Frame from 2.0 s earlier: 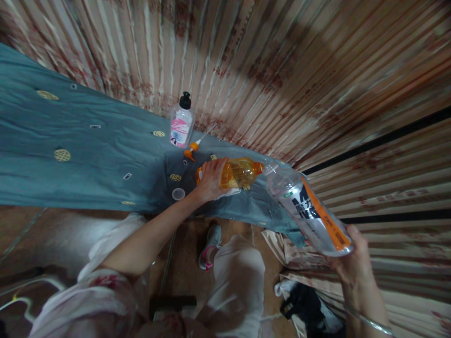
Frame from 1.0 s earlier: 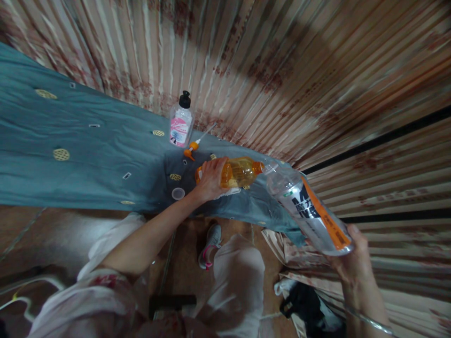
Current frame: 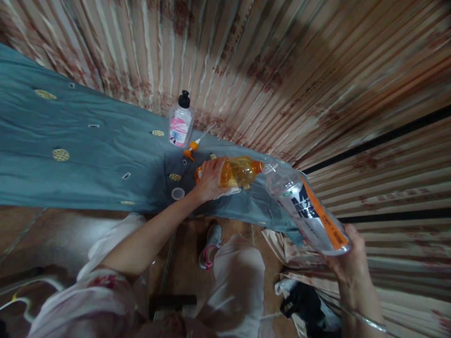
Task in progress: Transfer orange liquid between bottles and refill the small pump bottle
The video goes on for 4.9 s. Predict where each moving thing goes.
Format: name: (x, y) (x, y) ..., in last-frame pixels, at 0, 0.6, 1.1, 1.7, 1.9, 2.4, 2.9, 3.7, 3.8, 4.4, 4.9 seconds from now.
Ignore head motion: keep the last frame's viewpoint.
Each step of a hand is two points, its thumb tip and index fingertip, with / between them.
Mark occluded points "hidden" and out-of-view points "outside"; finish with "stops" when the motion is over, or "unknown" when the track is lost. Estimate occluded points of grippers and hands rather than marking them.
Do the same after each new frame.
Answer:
small orange translucent bottle: (230, 173) (230, 173) (230, 173) (230, 173) (230, 173) (230, 173) (230, 173) (223, 167) (223, 166) (217, 161) (206, 158)
large clear bottle with orange and silver label: (307, 210) (308, 210) (308, 211) (308, 211) (308, 211) (308, 211) (307, 211) (267, 202) (265, 202) (252, 202) (257, 199)
right hand: (343, 220)/(323, 219) (343, 222)/(325, 220) (345, 222)/(328, 222) (346, 221)/(328, 222) (347, 221)/(328, 222) (347, 221)/(327, 221) (345, 223)/(326, 220) (286, 221)/(269, 214) (284, 220)/(267, 213) (268, 219)/(251, 213) (272, 219)/(247, 212)

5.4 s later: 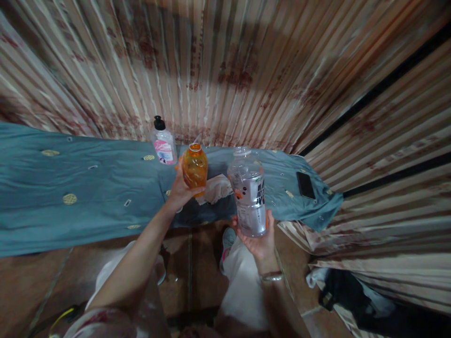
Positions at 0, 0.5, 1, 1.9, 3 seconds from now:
large clear bottle with orange and silver label: (248, 192) (252, 190) (244, 195) (123, 192) (133, 173)
left hand: (204, 187)/(188, 158) (197, 184)/(171, 158) (189, 211)/(173, 177) (150, 211)/(118, 204) (150, 195)/(108, 180)
right hand: (265, 209)/(240, 209) (264, 209)/(236, 207) (247, 213)/(216, 217) (187, 233)/(183, 230) (187, 239)/(191, 226)

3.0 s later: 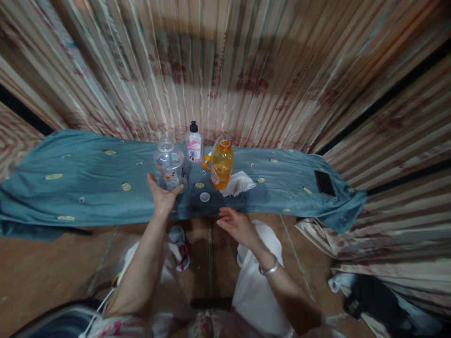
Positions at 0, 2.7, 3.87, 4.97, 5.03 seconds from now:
small orange translucent bottle: (222, 165) (233, 171) stops
orange pump head with tube: (207, 161) (303, 69) (254, 120) (239, 139) (239, 139)
left hand: (183, 186)/(152, 172) (240, 182)/(227, 160) (240, 184)/(230, 160) unknown
right hand: (215, 222)/(217, 212) (288, 101)/(297, 88) (253, 145)/(252, 140) (237, 161)/(237, 154) (237, 161)/(237, 154)

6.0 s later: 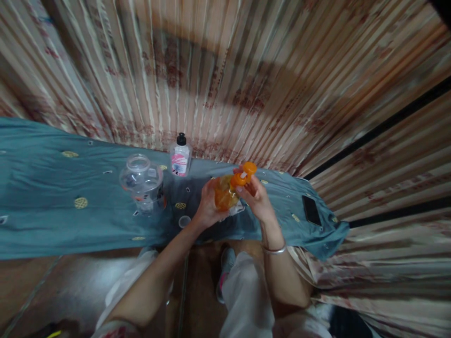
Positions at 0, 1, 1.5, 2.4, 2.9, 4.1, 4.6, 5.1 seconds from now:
orange pump head with tube: (244, 175) (235, 166) (234, 165) (235, 166) hidden (235, 168) stops
right hand: (235, 186)/(232, 171) (225, 178)/(229, 171) (228, 179)/(229, 168) (224, 179)/(228, 166) unknown

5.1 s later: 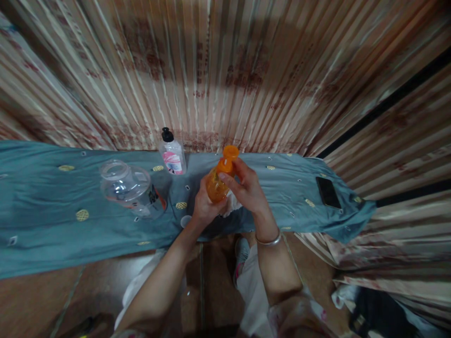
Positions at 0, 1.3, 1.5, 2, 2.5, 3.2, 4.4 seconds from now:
orange pump head with tube: (228, 160) (228, 160) (228, 160) (229, 160) (227, 160) (227, 160) (218, 153)
right hand: (216, 174)/(220, 165) (217, 173)/(220, 163) (213, 175)/(222, 163) (213, 173)/(221, 166) (214, 175)/(219, 164) (215, 172)/(220, 164) (234, 172)/(233, 166)

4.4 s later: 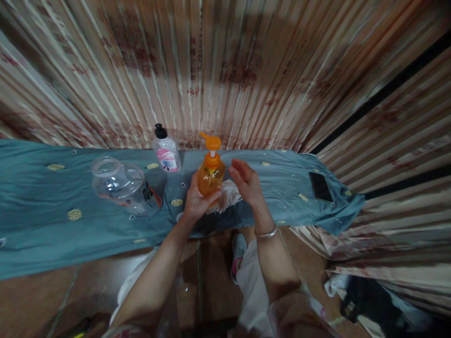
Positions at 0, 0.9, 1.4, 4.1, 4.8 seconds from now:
small orange translucent bottle: (210, 178) (192, 175) (193, 181) (214, 176) (209, 169)
orange pump head with tube: (212, 150) (181, 139) (181, 141) (225, 150) (217, 143)
white tissue: (227, 196) (220, 197) (225, 184) (222, 171) (217, 173)
left hand: (221, 192)/(204, 171) (203, 182)/(189, 169) (203, 185)/(189, 172) (221, 187)/(208, 170) (214, 185)/(203, 169)
right hand: (228, 168)/(228, 163) (212, 210)/(218, 187) (226, 183)/(222, 177) (224, 183)/(230, 157) (218, 187)/(217, 163)

